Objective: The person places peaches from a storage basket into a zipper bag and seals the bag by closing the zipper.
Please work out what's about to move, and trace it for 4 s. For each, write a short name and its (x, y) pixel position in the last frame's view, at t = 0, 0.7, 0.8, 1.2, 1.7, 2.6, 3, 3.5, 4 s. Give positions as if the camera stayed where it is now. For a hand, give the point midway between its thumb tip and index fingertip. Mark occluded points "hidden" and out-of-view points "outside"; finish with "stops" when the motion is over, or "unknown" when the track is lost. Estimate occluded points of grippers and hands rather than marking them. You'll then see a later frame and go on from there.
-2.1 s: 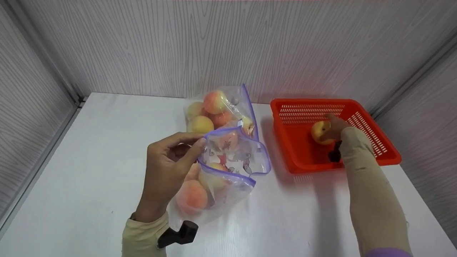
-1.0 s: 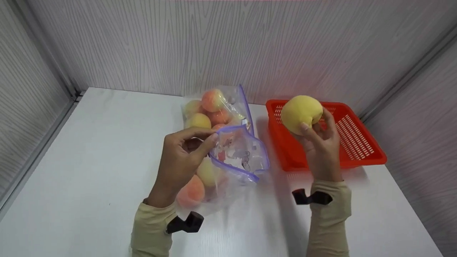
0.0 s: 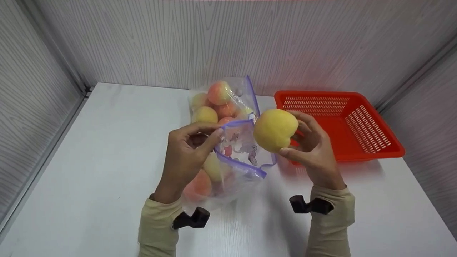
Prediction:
clear zipper bag of peaches with purple seal: (226, 166) (225, 168) (225, 168) (225, 168) (228, 156) (239, 151) (240, 151) (244, 153) (245, 152)
yellow peach with red blush: (276, 130) (221, 186) (221, 186) (221, 187) (231, 173) (258, 167) (260, 169) (270, 163) (270, 160)
left hand: (220, 128) (219, 128) (219, 127) (219, 127) (211, 125) (191, 112) (198, 116) (186, 115) (194, 115)
right hand: (280, 127) (287, 127) (283, 131) (244, 177) (254, 148) (284, 124) (293, 119) (313, 117) (317, 118)

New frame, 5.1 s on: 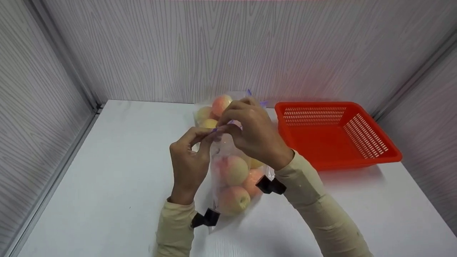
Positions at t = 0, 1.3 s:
yellow peach with red blush: (256, 162) (264, 167)
left hand: (214, 128) (191, 125)
right hand: (216, 124) (265, 124)

